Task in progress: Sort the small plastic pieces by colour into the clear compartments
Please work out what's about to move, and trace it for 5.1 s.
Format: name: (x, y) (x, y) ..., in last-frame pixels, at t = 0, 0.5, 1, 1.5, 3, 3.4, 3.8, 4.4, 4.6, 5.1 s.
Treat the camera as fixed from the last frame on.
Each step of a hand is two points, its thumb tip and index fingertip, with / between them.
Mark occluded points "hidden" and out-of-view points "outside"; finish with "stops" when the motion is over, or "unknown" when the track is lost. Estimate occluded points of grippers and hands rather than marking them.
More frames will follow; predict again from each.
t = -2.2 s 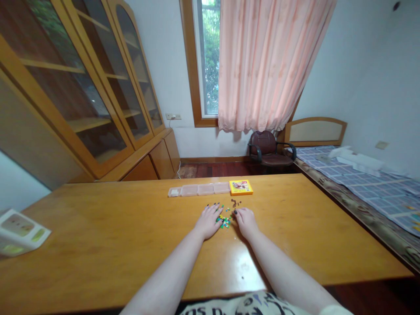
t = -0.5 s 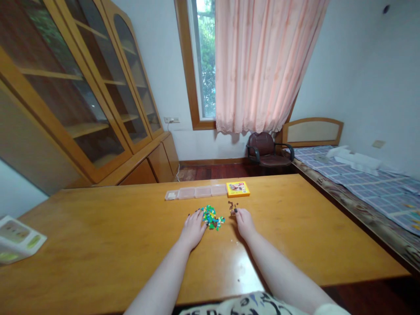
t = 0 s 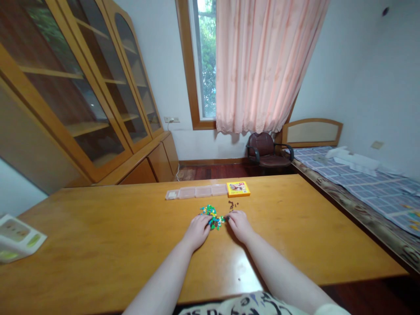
left hand: (209, 225)/(214, 218) (206, 224)/(209, 214) (205, 223)/(203, 212) (215, 233)/(220, 221) (210, 228)/(215, 224) (211, 229)/(217, 221) (211, 229)/(217, 221) (210, 228)/(216, 222) (209, 226)/(213, 223) (213, 232)/(219, 222)
right hand: (229, 218)/(225, 219) (230, 216)/(227, 215) (229, 217)/(226, 216) (225, 223)/(222, 217) (226, 221)/(224, 216) (225, 221)/(225, 214) (225, 221)/(225, 213) (228, 220)/(227, 214) (226, 221)/(225, 216) (225, 225)/(221, 221)

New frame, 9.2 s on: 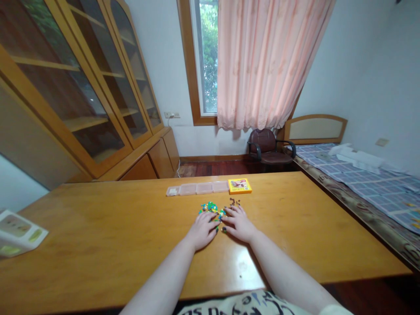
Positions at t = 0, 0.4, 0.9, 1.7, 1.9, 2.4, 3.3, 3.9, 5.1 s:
left hand: (216, 230)/(222, 223) (214, 225)/(219, 220) (217, 232)/(223, 223) (219, 236)/(225, 224) (218, 233)/(223, 224) (221, 243)/(229, 228) (216, 227)/(219, 214) (216, 225)/(218, 214) (217, 228)/(221, 216)
right hand: (225, 229)/(221, 218) (224, 230)/(220, 222) (225, 227)/(222, 217) (228, 227)/(224, 223) (231, 227)/(228, 223) (232, 221)/(228, 216) (233, 221)/(229, 219) (232, 224)/(230, 226) (226, 230)/(223, 225)

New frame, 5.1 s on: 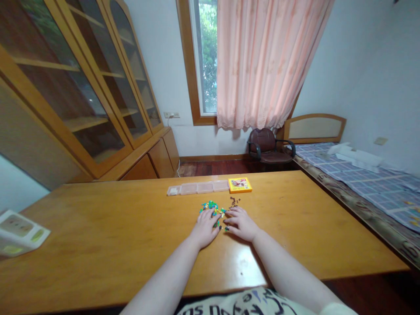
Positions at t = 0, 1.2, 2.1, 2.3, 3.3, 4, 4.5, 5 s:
left hand: (218, 227)/(221, 215) (220, 230)/(225, 218) (219, 229)/(226, 223) (217, 226)/(221, 215) (208, 220)/(207, 208) (200, 217)/(205, 207) (204, 219)/(208, 210) (202, 217)/(204, 215)
right hand: (227, 229)/(224, 223) (228, 225)/(224, 215) (229, 222)/(226, 219) (234, 214)/(231, 211) (213, 221)/(217, 203) (221, 232)/(219, 221) (222, 229)/(221, 219) (217, 226)/(218, 215)

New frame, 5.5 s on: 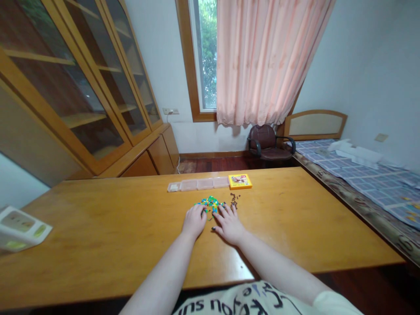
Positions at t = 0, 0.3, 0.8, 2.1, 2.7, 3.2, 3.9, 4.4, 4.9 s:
left hand: (204, 212)/(207, 209) (197, 213)/(200, 210) (204, 226)/(204, 214) (239, 229)/(236, 213) (204, 215)/(207, 207) (202, 212)/(207, 209) (207, 216)/(210, 207) (210, 219)/(212, 211) (209, 237)/(213, 229)
right hand: (212, 229)/(213, 213) (212, 232)/(211, 216) (212, 234)/(210, 218) (241, 210)/(238, 203) (233, 214)/(235, 201) (230, 211)/(232, 203) (227, 216)/(225, 204) (229, 213)/(228, 202) (230, 211)/(229, 204)

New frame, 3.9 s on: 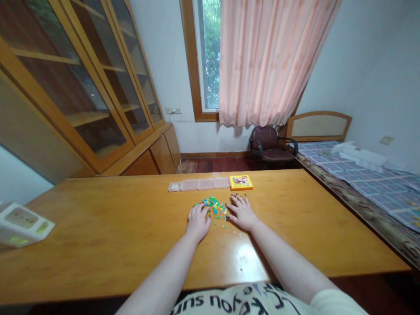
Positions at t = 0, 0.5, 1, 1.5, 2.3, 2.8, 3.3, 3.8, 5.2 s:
left hand: (207, 216)/(210, 207) (210, 220)/(213, 211) (209, 238)/(213, 230) (238, 224)/(235, 208) (202, 221)/(204, 211) (202, 220)/(203, 217) (204, 222)/(205, 221) (216, 216)/(216, 214) (198, 219)/(201, 213)
right hand: (228, 217)/(226, 205) (229, 214)/(229, 203) (231, 212)/(229, 205) (246, 200)/(241, 198) (245, 201)/(241, 201) (245, 200)/(240, 201) (242, 202)/(239, 202) (220, 222)/(221, 213) (243, 202)/(242, 202)

